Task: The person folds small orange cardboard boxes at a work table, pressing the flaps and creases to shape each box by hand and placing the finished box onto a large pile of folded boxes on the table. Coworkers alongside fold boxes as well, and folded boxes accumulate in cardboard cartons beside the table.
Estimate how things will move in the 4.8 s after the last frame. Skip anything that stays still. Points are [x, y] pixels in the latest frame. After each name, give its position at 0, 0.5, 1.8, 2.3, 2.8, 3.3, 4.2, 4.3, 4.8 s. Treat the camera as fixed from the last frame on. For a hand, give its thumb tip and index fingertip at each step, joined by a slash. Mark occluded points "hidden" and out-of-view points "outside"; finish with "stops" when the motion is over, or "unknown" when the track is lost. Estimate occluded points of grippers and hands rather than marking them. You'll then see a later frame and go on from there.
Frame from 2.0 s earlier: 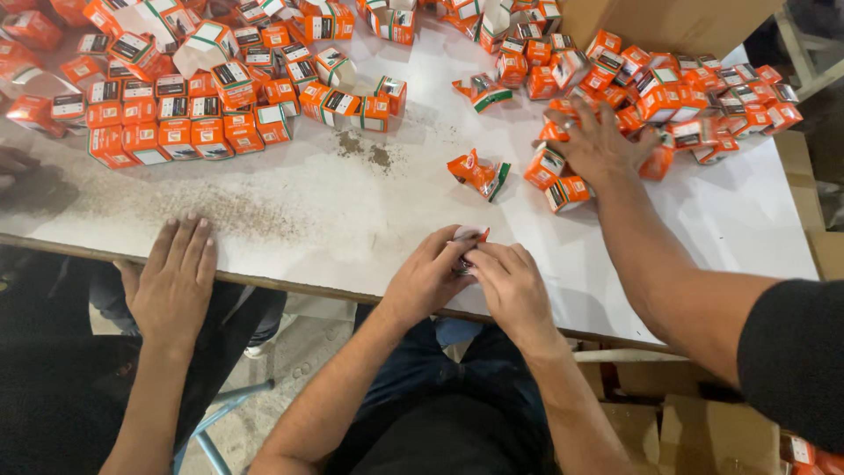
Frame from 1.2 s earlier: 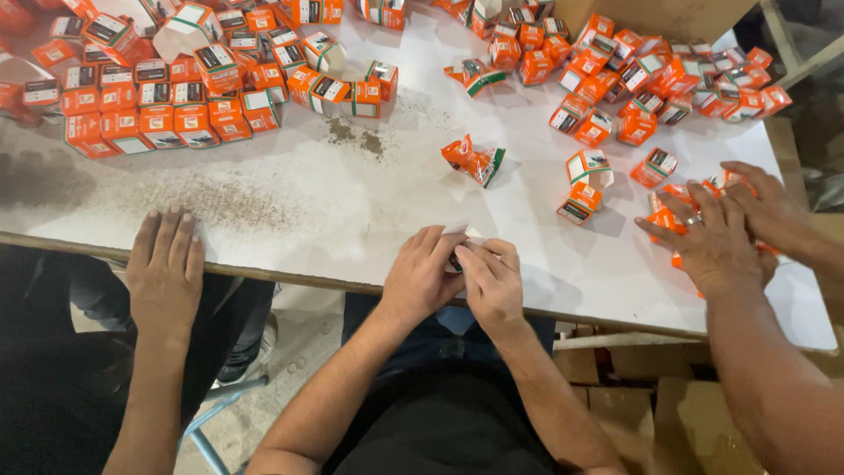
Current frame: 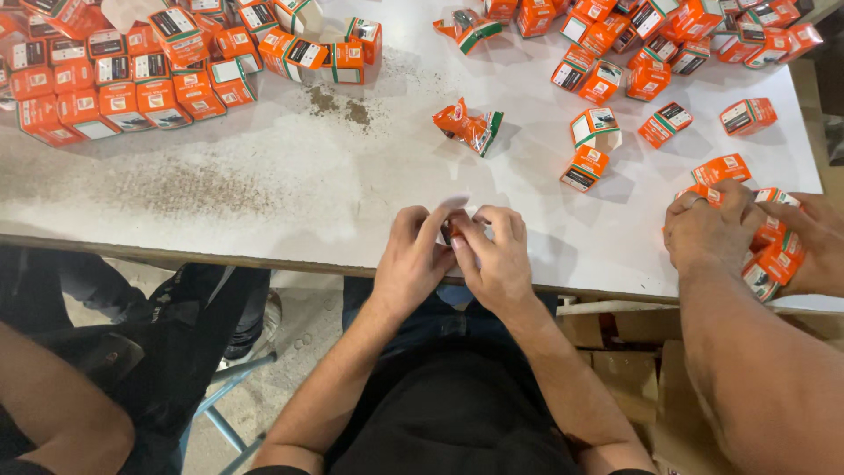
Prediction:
small orange cardboard box: [452, 230] [457, 219] [460, 233] [476, 207] [551, 168] [551, 168] [551, 168] [551, 168] hidden
small orange cardboard box: [365, 37] [365, 37] [365, 37] [365, 37] [396, 72] [424, 103] [470, 166] [464, 168] [445, 154]
orange and green plastic packet: [467, 127] [467, 127] [467, 127] [467, 127] [465, 107] hidden hidden hidden [491, 162]
left hand: [450, 254]/[448, 206] [447, 248]/[453, 231] [450, 256]/[441, 228] [444, 258]/[453, 226] [387, 14]/outside [441, 103]/[448, 62] [456, 202]/[446, 179] [459, 197]/[451, 168] [436, 183]/[447, 131]
right hand: [458, 241]/[454, 217] [479, 222]/[478, 200] [461, 245]/[458, 221] [486, 226]/[482, 201] [439, 132]/[443, 108] [469, 153]/[467, 137] [485, 160]/[493, 170] [477, 163]/[485, 165] [477, 179]/[502, 143]

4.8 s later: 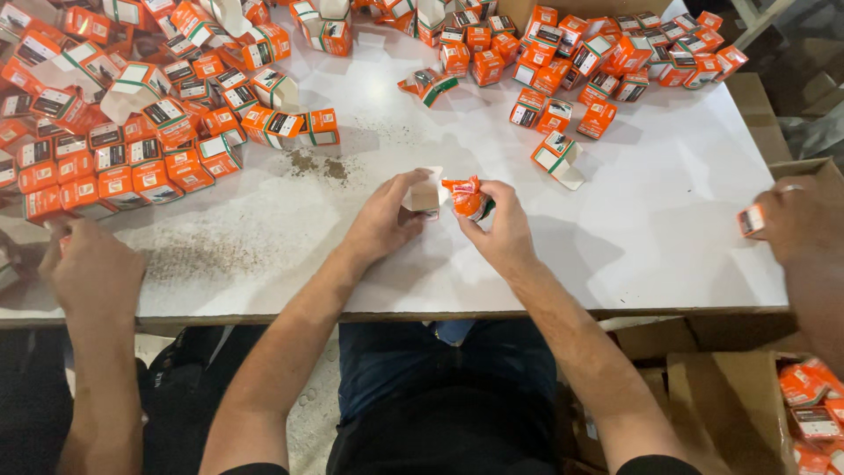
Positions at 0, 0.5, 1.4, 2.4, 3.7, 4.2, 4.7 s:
small orange cardboard box: [423, 195] [439, 204] [440, 201] [441, 198] [449, 213] [449, 214] [456, 211]
orange and green plastic packet: [467, 198] [442, 205] hidden hidden hidden hidden hidden
left hand: [420, 223]/[424, 175] [434, 230]/[441, 183] [434, 229]/[434, 199] [426, 223]/[433, 207] [442, 230]/[432, 203] [446, 233]/[439, 208] [442, 231]/[447, 210]
right hand: [458, 215]/[476, 180] [441, 224]/[445, 198] [439, 210]/[439, 197] [463, 206]/[468, 180] [456, 220]/[458, 200] [460, 222]/[459, 214] [473, 228]/[469, 214]

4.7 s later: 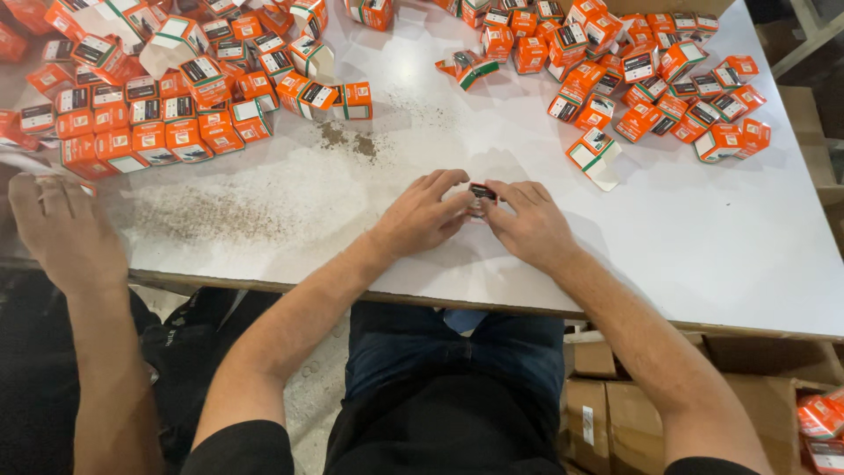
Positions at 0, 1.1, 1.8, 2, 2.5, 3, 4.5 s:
small orange cardboard box: [480, 201] [588, 129] stops
small orange cardboard box: [355, 100] [388, 108] [479, 191] [480, 188] [473, 182] [477, 184] [480, 191]
orange and green plastic packet: [468, 69] [456, 184] [513, 202] [514, 198] [506, 200] [497, 180] [484, 189]
left hand: [463, 219]/[471, 199] [401, 131]/[372, 89] [467, 190]/[457, 183] [461, 187]/[451, 184] [472, 199]/[466, 165] [475, 211]/[484, 158] [467, 215]/[475, 189]
right hand: [494, 220]/[491, 206] [444, 188]/[452, 165] [494, 186]/[500, 184] [497, 187]/[505, 179] [491, 211]/[511, 175] [494, 210]/[481, 186] [479, 210]/[491, 175]

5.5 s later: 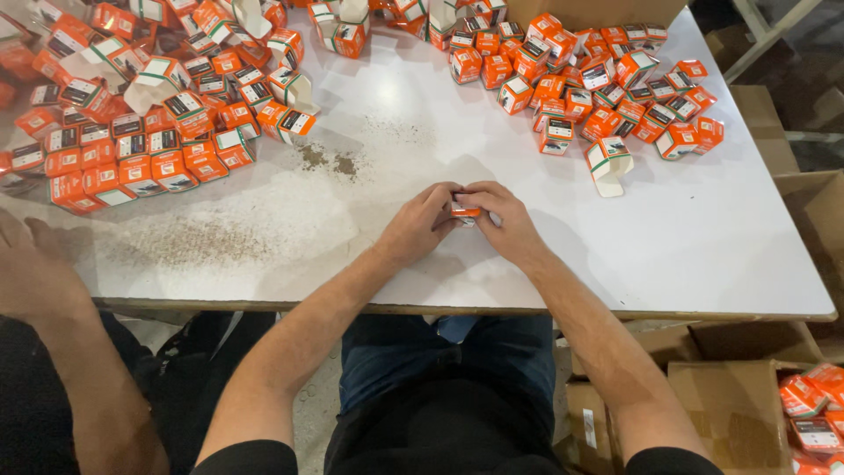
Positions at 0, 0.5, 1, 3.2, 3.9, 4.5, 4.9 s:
small orange cardboard box: [463, 210] [468, 206] [464, 201] [581, 158] stops
small orange cardboard box: hidden hidden hidden hidden [378, 223] [387, 194] [401, 194]
orange and green plastic packet: hidden hidden hidden hidden hidden [374, 136] [462, 166]
bunch of open orange boxes: [342, 26] [342, 26] [342, 26] [421, 76] [399, 152] [403, 123] [403, 123]
left hand: [456, 225]/[454, 197] [463, 223]/[458, 193] [462, 224]/[469, 206] [452, 58]/[439, 32] [437, 157]/[424, 120] [376, 125]/[380, 108] [441, 179]/[442, 173]
right hand: [475, 215]/[461, 198] [472, 214]/[471, 196] [476, 226]/[471, 206] [557, 317]/[557, 309] [443, 259]/[436, 234] [421, 197]/[423, 165] [486, 178]/[474, 143]

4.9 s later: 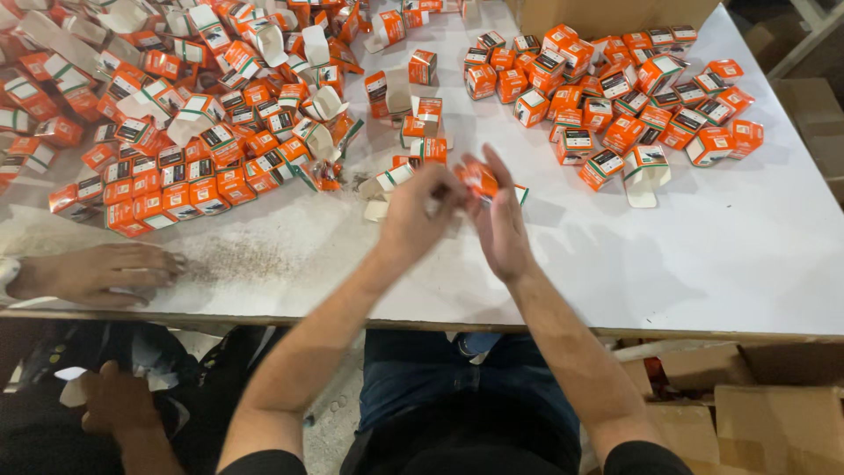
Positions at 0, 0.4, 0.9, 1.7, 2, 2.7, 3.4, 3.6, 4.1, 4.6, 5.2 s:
small orange cardboard box: [420, 209] [434, 208] [451, 207] [469, 201] [461, 206] [449, 202] [453, 206] [455, 206] [447, 201] [457, 201] [450, 210]
orange and green plastic packet: [477, 181] [548, 245] [473, 207] [500, 212] [487, 221] [455, 201] [456, 212] [460, 208] hidden hidden hidden
left hand: [457, 194]/[457, 188] [426, 203]/[425, 195] [446, 227]/[452, 220] [454, 223]/[457, 210] [469, 233]/[458, 198] [461, 226]/[456, 174] [466, 231]/[463, 195] [464, 232]/[462, 190] [459, 226]/[455, 189] [446, 235]/[454, 202] [449, 229]/[444, 210]
right hand: [502, 192]/[489, 157] [537, 234]/[532, 219] [461, 205]/[467, 193] [494, 197]/[496, 183] [478, 206]/[484, 195] [471, 220]/[461, 190] [461, 204]/[465, 196] [477, 206]/[474, 187] [459, 214]/[456, 195] [456, 198]/[463, 179] [446, 213]/[451, 193]

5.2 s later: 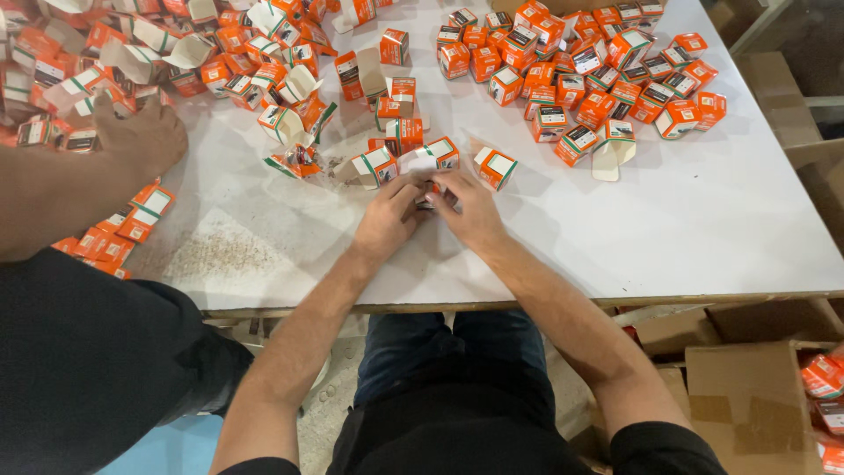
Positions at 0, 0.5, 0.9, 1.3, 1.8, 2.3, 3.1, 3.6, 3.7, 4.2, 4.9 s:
small orange cardboard box: [430, 193] [430, 192] [430, 194] [432, 191] [552, 179] [541, 143] stops
small orange cardboard box: [615, 145] [615, 145] [615, 145] [615, 145] [615, 145] [634, 161] [283, 237] [375, 227] [423, 213] [471, 201] [470, 201]
orange and green plastic packet: [295, 162] [295, 162] [295, 162] [295, 162] [295, 162] [295, 162] [292, 182] [440, 206] [467, 211] [498, 201] hidden
left hand: [429, 212]/[424, 193] [429, 210]/[425, 173] [438, 207]/[422, 173] [431, 213]/[429, 199] [435, 209]/[429, 195] [439, 204]/[431, 191] [326, 238]/[267, 222] [401, 249]/[369, 205] [439, 242]/[425, 191] [473, 222]/[465, 177] [469, 232]/[459, 205]
right hand: [426, 195]/[430, 176] [436, 199]/[424, 180] [432, 198]/[426, 183] [441, 212]/[435, 198] [566, 193]/[561, 171] [638, 154]/[636, 137] [288, 197]/[285, 173] [452, 225]/[451, 216] [480, 214]/[475, 202] [481, 191]/[496, 174] [485, 190]/[495, 178]

